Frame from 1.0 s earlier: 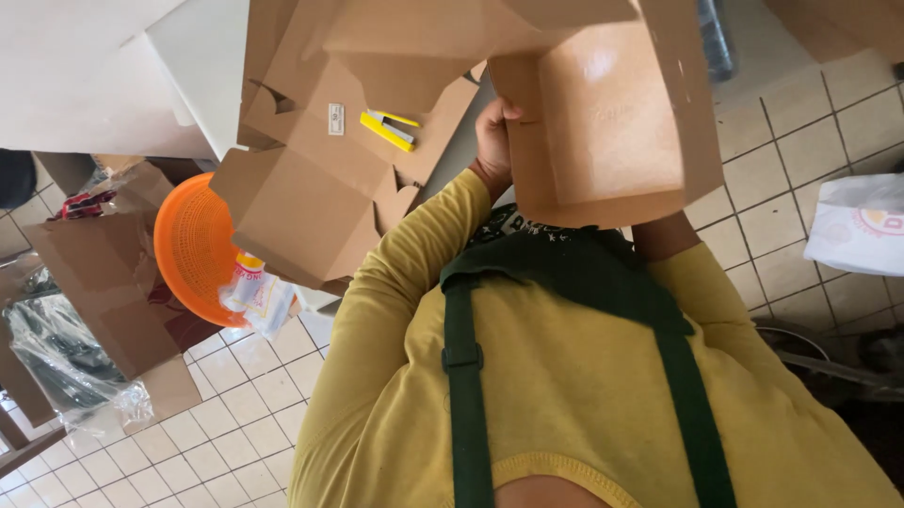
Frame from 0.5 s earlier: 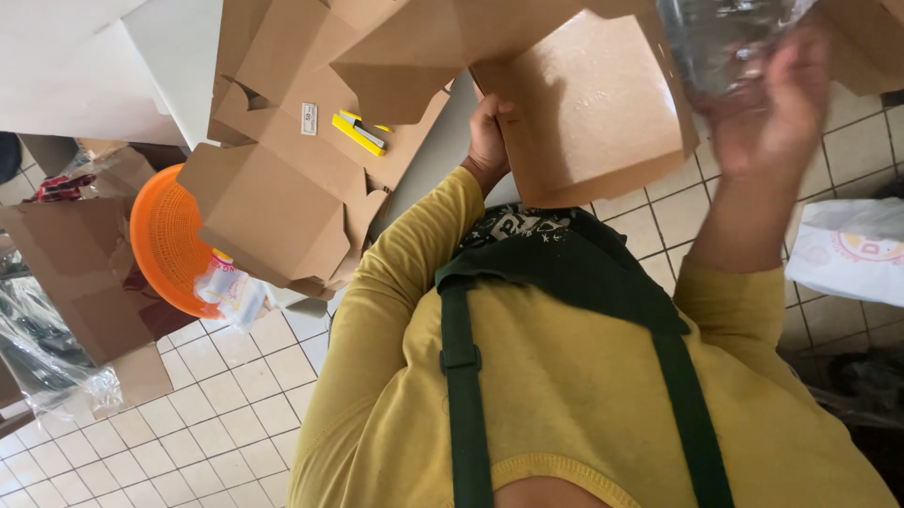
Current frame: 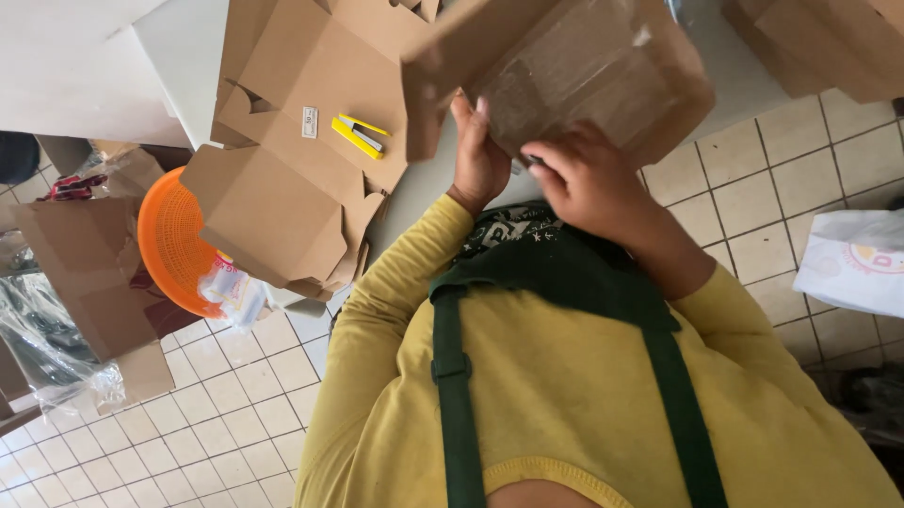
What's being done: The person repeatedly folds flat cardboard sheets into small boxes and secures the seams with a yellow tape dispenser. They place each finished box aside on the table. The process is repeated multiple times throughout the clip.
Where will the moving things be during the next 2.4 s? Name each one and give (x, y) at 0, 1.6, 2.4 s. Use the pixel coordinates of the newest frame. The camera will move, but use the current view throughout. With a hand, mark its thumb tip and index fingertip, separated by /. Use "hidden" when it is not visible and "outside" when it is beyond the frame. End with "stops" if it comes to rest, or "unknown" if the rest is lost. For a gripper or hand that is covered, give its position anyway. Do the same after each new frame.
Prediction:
clear plastic compartment tray: (568, 82) (503, 123) (503, 123)
yellow stapler: (360, 135) (360, 135) (376, 147)
left hand: (481, 104)/(478, 77) (415, 195)/(398, 174) (434, 190)/(418, 176)
right hand: (536, 166)/(531, 147) (755, 107)/(756, 88) (429, 144)/(417, 116)

